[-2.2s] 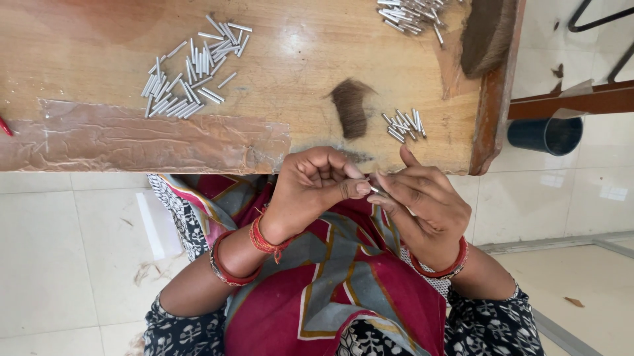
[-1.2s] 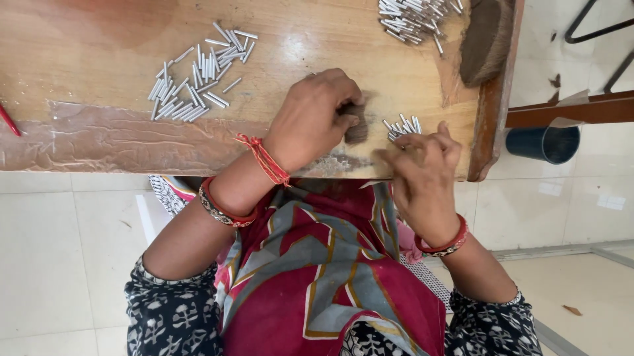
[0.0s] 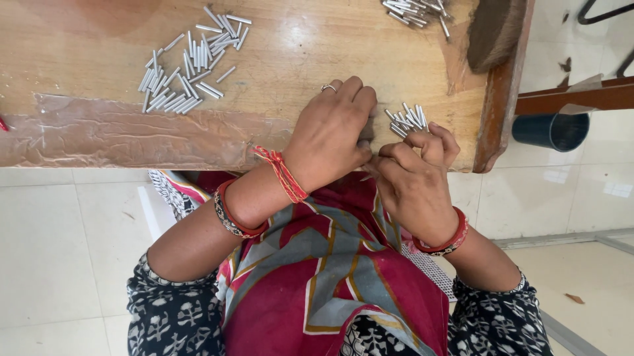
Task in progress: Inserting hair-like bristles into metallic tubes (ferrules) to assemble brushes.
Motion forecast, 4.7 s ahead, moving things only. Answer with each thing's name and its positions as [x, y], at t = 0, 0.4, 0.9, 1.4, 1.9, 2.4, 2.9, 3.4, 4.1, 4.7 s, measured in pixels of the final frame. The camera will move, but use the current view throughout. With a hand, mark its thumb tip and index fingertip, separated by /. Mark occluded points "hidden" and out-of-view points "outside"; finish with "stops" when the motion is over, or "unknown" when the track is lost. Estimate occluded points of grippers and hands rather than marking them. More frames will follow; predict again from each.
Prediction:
silver metal ferrule: [226, 74] [226, 74] [226, 74] [226, 74] [285, 115] [353, 162] [375, 191] [372, 180] [373, 186] [377, 192]
thin tuft of brown bristles: hidden hidden [360, 171] [363, 177] [368, 175] [375, 171] [381, 187] hidden hidden hidden
left hand: [362, 147]/[367, 111] [355, 137]/[351, 107] [351, 180]/[348, 171] [361, 186]/[360, 185] [266, 93]/[262, 86] [351, 169]/[363, 156] [365, 183]/[365, 179] [358, 173]/[354, 166] [359, 182]/[357, 175] [360, 183]/[356, 177]
right hand: [375, 170]/[374, 166] [371, 169]/[367, 157] [369, 180]/[367, 175] [373, 193]/[367, 173] [384, 179]/[381, 171] [388, 183]/[383, 176] [382, 193]/[385, 187] [380, 184]/[375, 171] [381, 194]/[379, 176] [382, 191]/[372, 178]

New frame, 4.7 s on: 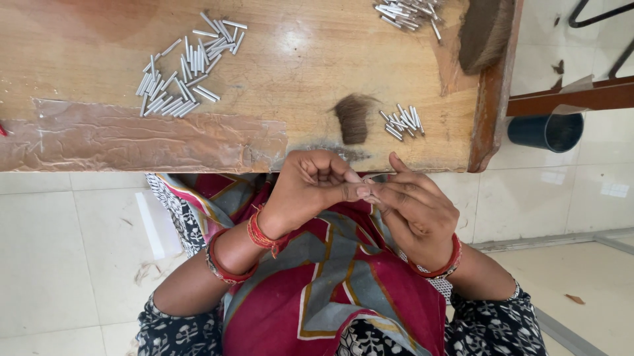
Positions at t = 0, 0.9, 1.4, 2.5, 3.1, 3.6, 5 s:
left hand: [358, 188]/[354, 183] [355, 144]/[360, 121] [359, 157]/[363, 121] [350, 188]/[348, 180] [359, 190]/[358, 192] [223, 72]/[214, 67] [351, 180]/[348, 170]
right hand: [379, 196]/[370, 183] [385, 175]/[368, 167] [372, 171]/[369, 167] [368, 186]/[364, 181] [372, 195]/[362, 181] [386, 184]/[377, 176] [379, 191]/[370, 179]

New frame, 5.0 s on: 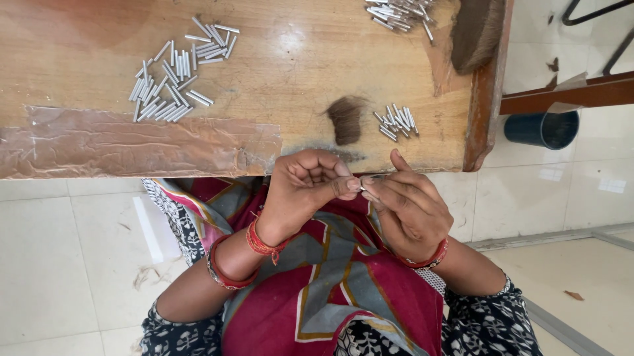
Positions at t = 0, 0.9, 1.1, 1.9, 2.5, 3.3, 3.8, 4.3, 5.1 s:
thin tuft of brown bristles: hidden hidden hidden hidden hidden hidden hidden [348, 170] [357, 186]
left hand: [348, 181]/[345, 171] [352, 187]/[350, 185] [355, 189]/[351, 185] [355, 188]/[352, 186] [350, 129]/[349, 114] [351, 153]/[355, 123] [348, 149]/[352, 114] [324, 163]/[314, 148] [357, 194]/[355, 194]
right hand: [376, 192]/[367, 180] [376, 197]/[372, 181] [380, 199]/[369, 183] [375, 198]/[366, 186] [387, 172]/[363, 163] [366, 173]/[363, 168] [364, 178]/[360, 170] [358, 181]/[352, 170] [372, 199]/[361, 183]

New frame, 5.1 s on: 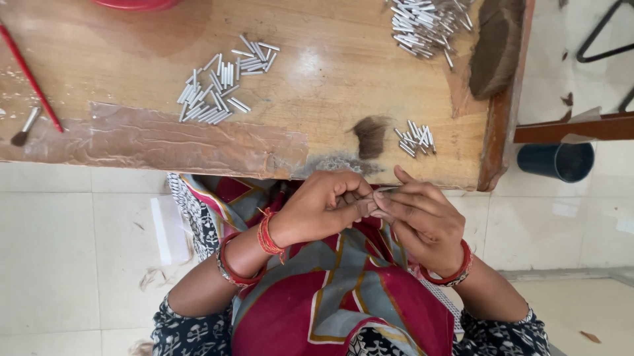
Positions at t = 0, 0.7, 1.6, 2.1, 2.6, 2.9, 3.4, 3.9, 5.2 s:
silver metal ferrule: hidden hidden [383, 207] [382, 210] [383, 198] [382, 199] [386, 209] [419, 156] [437, 115]
thin tuft of brown bristles: [373, 197] [379, 192] [385, 210] hidden hidden hidden hidden hidden hidden
left hand: [373, 204]/[371, 205] [250, 80]/[249, 76] [368, 198]/[371, 190] [370, 201]/[369, 198] [365, 195]/[363, 188] [364, 197]/[360, 189] [367, 206]/[363, 197] [374, 160]/[371, 146] [370, 164]/[372, 134]
right hand: [387, 211]/[378, 194] [396, 198]/[390, 187] [394, 209]/[393, 204] [385, 214]/[388, 206] [391, 207]/[384, 193] [385, 216]/[388, 188] [393, 221]/[385, 202] [416, 170]/[415, 157] [383, 191]/[379, 186]

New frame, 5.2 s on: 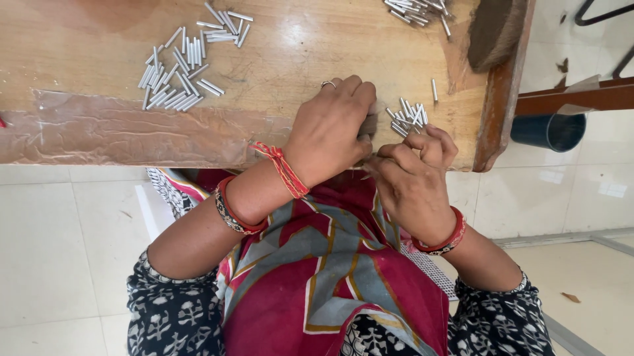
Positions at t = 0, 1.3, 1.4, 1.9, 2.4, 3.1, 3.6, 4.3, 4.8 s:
thin tuft of brown bristles: hidden [365, 177] [366, 173] [371, 168] [370, 172] [380, 189] hidden hidden hidden
left hand: [363, 141]/[364, 109] [362, 184]/[358, 181] [361, 187]/[358, 184] [284, 64]/[279, 58] [255, 65]/[256, 51] [363, 180]/[361, 175] [361, 177]/[357, 173] [359, 176]/[355, 165] [360, 182]/[355, 174]
right hand: [377, 170]/[372, 164] [373, 193]/[371, 172] [377, 193]/[369, 174] [388, 178]/[383, 167] [386, 180]/[382, 170] [383, 192]/[385, 185] [376, 190]/[376, 178] [378, 193]/[378, 170] [387, 195]/[379, 177]

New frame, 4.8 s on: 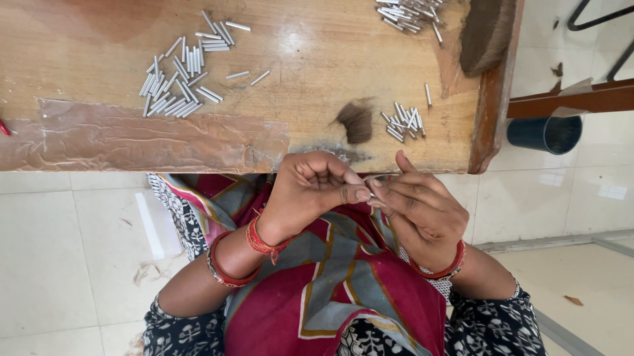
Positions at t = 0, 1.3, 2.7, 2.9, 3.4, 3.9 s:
small bundle of brown bristles: [357, 122] [363, 134] [364, 142] [362, 138] [362, 128] [360, 122]
thin tuft of brown bristles: hidden hidden hidden hidden [391, 140] [357, 155]
left hand: [358, 190]/[354, 183] [339, 164]/[343, 123] [361, 168]/[369, 130] [360, 155]/[367, 134] [358, 148]/[363, 133] [287, 129]/[297, 93]
right hand: [386, 203]/[377, 185] [405, 163]/[390, 141] [375, 155]/[373, 137] [374, 153]/[376, 139] [395, 151]/[403, 140] [367, 161]/[366, 153]

